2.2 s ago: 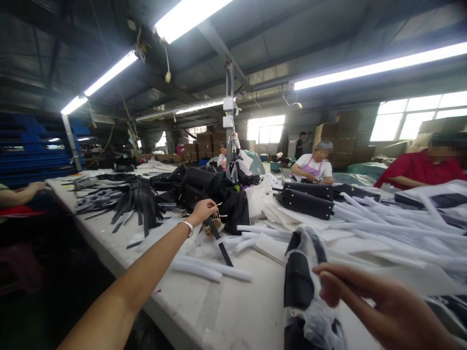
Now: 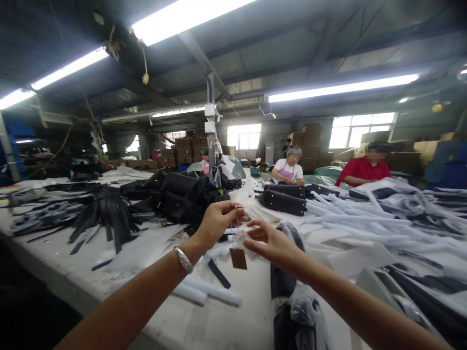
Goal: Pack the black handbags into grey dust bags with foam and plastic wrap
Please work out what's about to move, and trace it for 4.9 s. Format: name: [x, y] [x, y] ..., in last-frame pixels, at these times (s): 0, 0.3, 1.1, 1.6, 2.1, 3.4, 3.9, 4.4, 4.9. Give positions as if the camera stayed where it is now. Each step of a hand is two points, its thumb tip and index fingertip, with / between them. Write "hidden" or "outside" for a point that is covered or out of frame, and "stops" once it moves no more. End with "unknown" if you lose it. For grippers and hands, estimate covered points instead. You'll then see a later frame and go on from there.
brown and white hang tag set on a string: [238, 254] [252, 253] [284, 253] [293, 262] outside hidden hidden hidden outside
black handbag with plastic-wrapped handle: [290, 292] [290, 292] [290, 292] [290, 292] [290, 292] [304, 278] [314, 280] [311, 283] [310, 302]
left hand: [248, 208]/[245, 209] [250, 203]/[248, 206] [270, 199]/[274, 206] [264, 188]/[285, 187] [355, 247]/[358, 249] [318, 272]/[304, 283] unknown
right hand: [245, 239]/[246, 228] [261, 236]/[263, 241] [296, 242]/[286, 229] [319, 280]/[307, 263] [367, 284]/[345, 266] [315, 291]/[309, 297] [315, 283]/[304, 283] [311, 281]/[300, 283] [310, 290]/[301, 290]

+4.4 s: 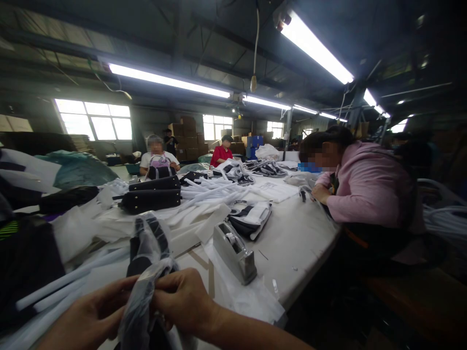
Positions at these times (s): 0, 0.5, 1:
brown and white hang tag set on a string: hidden [192, 333] [172, 321]
black handbag with plastic-wrapped handle: [147, 292] [141, 318] [125, 349]
right hand: [138, 295]/[135, 302] [139, 305]/[137, 310] [183, 278]/[159, 299]

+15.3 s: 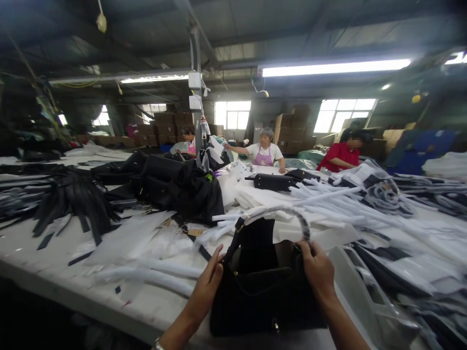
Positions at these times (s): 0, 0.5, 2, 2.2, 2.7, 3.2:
black handbag with gold clasp and wrapped handle: [266, 290] [266, 278] [273, 293] [275, 294] [263, 260] [273, 287]
left hand: [222, 264]/[220, 245] [258, 232]/[263, 224] [239, 243]/[231, 232] [230, 236]/[226, 226] [231, 215]/[223, 208] [229, 281]/[226, 263]
right hand: [303, 239]/[297, 244] [299, 242]/[308, 219] [315, 273]/[308, 259] [312, 290]/[310, 253] unknown

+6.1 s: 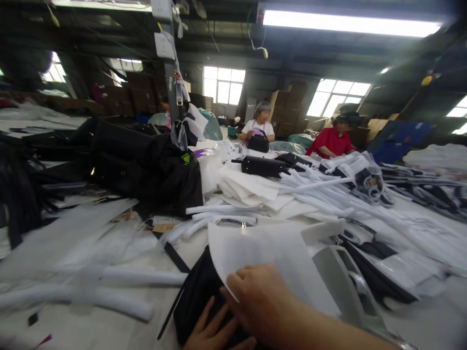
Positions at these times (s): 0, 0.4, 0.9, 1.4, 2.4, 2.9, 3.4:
black handbag with gold clasp and wrapped handle: [233, 297] [241, 303] [240, 308] [245, 304] stops
thin white foam sheet: [266, 262] [237, 283] [238, 304] [258, 305] [245, 300] stops
left hand: [237, 347]/[255, 338] outside/[256, 348] outside/[254, 349] outside [240, 319]/[248, 303] stops
right hand: [234, 302]/[232, 292] [246, 345]/[237, 291] outside/[246, 320] outside/[249, 324] [263, 347]/[247, 307] stops

